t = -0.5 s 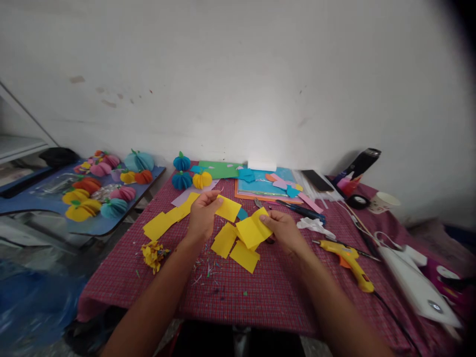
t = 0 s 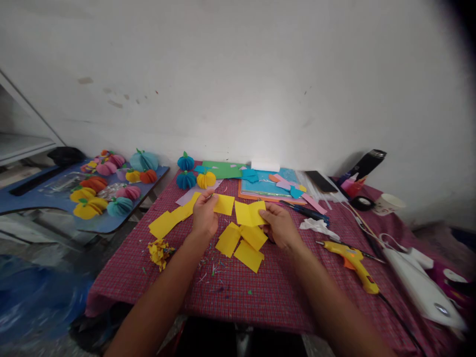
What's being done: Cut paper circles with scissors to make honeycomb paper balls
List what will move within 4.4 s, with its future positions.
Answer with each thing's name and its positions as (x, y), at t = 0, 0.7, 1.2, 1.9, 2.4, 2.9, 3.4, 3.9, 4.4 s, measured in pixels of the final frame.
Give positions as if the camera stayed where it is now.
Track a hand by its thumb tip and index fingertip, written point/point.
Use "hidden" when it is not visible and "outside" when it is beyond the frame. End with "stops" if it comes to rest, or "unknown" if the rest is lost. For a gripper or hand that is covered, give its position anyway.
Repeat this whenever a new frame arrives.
bunch of yellow paper squares: (250, 213) (232, 210) (234, 216) (243, 210) (245, 210) (244, 205) (247, 205) (236, 205) (219, 201)
left hand: (219, 195)/(214, 191) (228, 198)/(223, 195) (234, 202)/(228, 198) (243, 208)/(238, 197) (240, 209)/(240, 203) (231, 203)/(230, 193) (221, 195)/(219, 192) stops
right hand: (259, 211)/(256, 208) (252, 211)/(249, 207) (243, 225)/(240, 212) (256, 212)/(252, 216) (256, 208)/(260, 220) (259, 206)/(264, 219) (258, 206)/(257, 218) (243, 203)/(244, 214) (227, 224)/(232, 234)

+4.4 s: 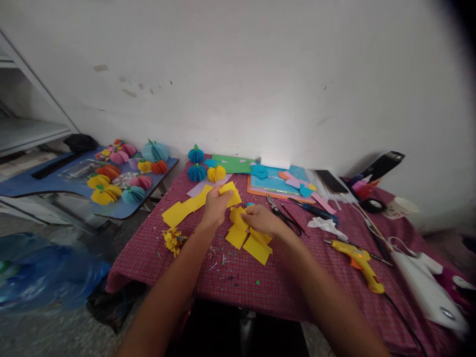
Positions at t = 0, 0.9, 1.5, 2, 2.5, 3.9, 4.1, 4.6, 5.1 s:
bunch of yellow paper squares: (231, 194) (250, 206) (249, 205) (254, 205) (255, 205) (245, 214) (246, 213) (251, 203) (265, 198)
yellow paper square: (210, 193) (210, 193) (210, 193) (210, 193) (210, 193) (210, 191) (210, 189) (247, 199) (242, 199)
left hand: (235, 191)/(233, 187) (251, 202)/(250, 203) (254, 204)/(243, 209) (251, 200)/(248, 204) (252, 203)/(246, 209) (206, 192)/(206, 183) (207, 185)/(208, 186) (245, 197)/(245, 198) (240, 194)/(235, 199)
right hand: (238, 217)/(243, 227) (257, 208)/(260, 216) (250, 216)/(255, 209) (264, 206)/(266, 215) (263, 207)/(262, 212) (256, 216)/(253, 217) (256, 215)/(253, 217) (262, 207)/(256, 210) (267, 203)/(268, 213)

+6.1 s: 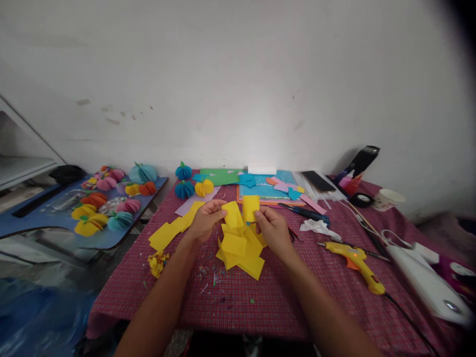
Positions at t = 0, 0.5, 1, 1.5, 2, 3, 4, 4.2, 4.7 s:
bunch of yellow paper squares: (251, 208) (242, 218) (239, 222) (242, 221) (242, 221) (242, 221) (231, 230) (231, 227) (240, 223)
yellow paper square: hidden (194, 210) (194, 210) (197, 207) (203, 207) (200, 204) (210, 201) (220, 206) (236, 225)
left hand: (227, 212)/(226, 204) (229, 215)/(228, 216) (234, 216)/(231, 215) (202, 209)/(197, 204) (201, 211)/(203, 204) (199, 202)/(196, 193) (206, 198)/(206, 198) (216, 202)/(218, 203) (232, 217)/(235, 217)
right hand: (256, 212)/(253, 218) (247, 222)/(255, 230) (246, 220)/(244, 230) (246, 221)/(248, 226) (246, 221)/(248, 225) (247, 221)/(249, 226) (230, 248)/(229, 246) (240, 225)/(236, 223) (246, 222)/(251, 230)

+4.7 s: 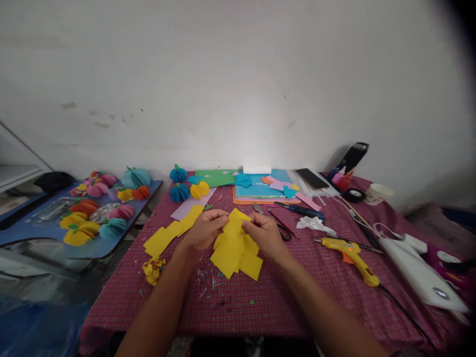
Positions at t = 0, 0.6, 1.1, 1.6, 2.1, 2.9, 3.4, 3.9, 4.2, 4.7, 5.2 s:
bunch of yellow paper squares: (237, 224) (238, 228) (247, 215) (261, 208) (262, 213) (254, 213) (238, 229) (247, 213) (238, 218) (240, 218) (242, 215)
folded yellow paper piece: (226, 259) (226, 259) (226, 259) (228, 256) (233, 248) (233, 238) (235, 232) (232, 220) hidden hidden hidden
left hand: (228, 219)/(231, 218) (232, 224)/(230, 224) (230, 220)/(228, 222) (220, 256)/(229, 243) (223, 249)/(222, 253) (230, 227)/(231, 223) (233, 220)/(233, 213) (233, 218)/(233, 209) (237, 222)/(239, 211) (237, 224)/(239, 221) (234, 216)/(237, 220)
right hand: (243, 223)/(248, 230) (244, 225)/(244, 233) (250, 216)/(250, 221) (265, 206)/(262, 210) (267, 209)/(269, 217) (262, 215)/(252, 210) (242, 228)/(248, 233) (253, 216)/(252, 220) (246, 224)/(247, 228) (247, 221)/(246, 220) (247, 219)/(249, 224)

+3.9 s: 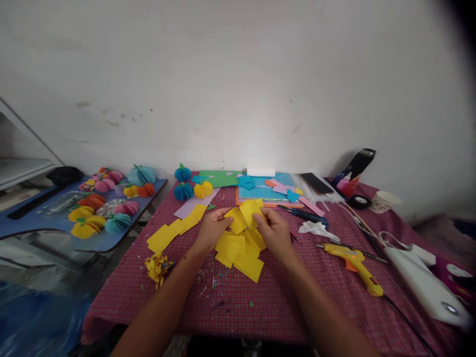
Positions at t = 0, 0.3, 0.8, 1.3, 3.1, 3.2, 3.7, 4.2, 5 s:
bunch of yellow paper squares: (249, 214) (241, 219) (242, 219) (245, 217) (242, 216) (241, 216) (222, 204) (225, 207) (242, 217)
left hand: (236, 219)/(236, 210) (239, 223)/(242, 212) (239, 225)/(241, 222) (237, 217)/(239, 221) (239, 220)/(241, 220) (239, 220)/(240, 221) (221, 206)/(223, 205) (222, 209)/(224, 211) (240, 220)/(242, 217)
right hand: (255, 217)/(254, 221) (248, 226)/(249, 229) (249, 222)/(248, 222) (249, 220)/(251, 226) (252, 219)/(251, 224) (253, 218)/(252, 222) (241, 231)/(242, 230) (240, 232)/(244, 237) (251, 219)/(254, 230)

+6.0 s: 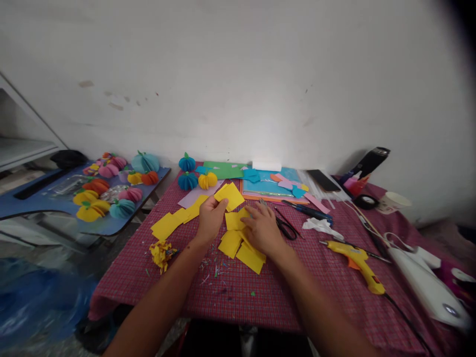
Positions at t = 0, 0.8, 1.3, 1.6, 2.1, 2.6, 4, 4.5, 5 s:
bunch of yellow paper squares: (230, 196) (242, 209) (234, 205) (232, 204) (238, 207) (244, 210) (244, 210) (233, 204) (235, 206)
folded yellow paper rectangle: (251, 258) (251, 258) (251, 258) (251, 258) (251, 258) (251, 258) (251, 258) (251, 257) (253, 223)
yellow paper square: (254, 244) (254, 244) (254, 244) (251, 230) (252, 208) (254, 212) (255, 211) hidden hidden
left hand: (228, 199)/(228, 198) (241, 208)/(245, 203) (236, 205)/(235, 199) (234, 204)/(234, 198) (241, 209)/(242, 202) (245, 214)/(244, 206) (245, 212)/(245, 203) (233, 202)/(231, 196) (239, 209)/(239, 201)
right hand: (248, 227)/(241, 221) (255, 217)/(244, 217) (258, 215)/(255, 216) (253, 234)/(257, 240) (254, 212)/(253, 218) (249, 216)/(247, 218) (256, 213)/(259, 220) (250, 260)/(249, 244) (260, 218)/(255, 219)

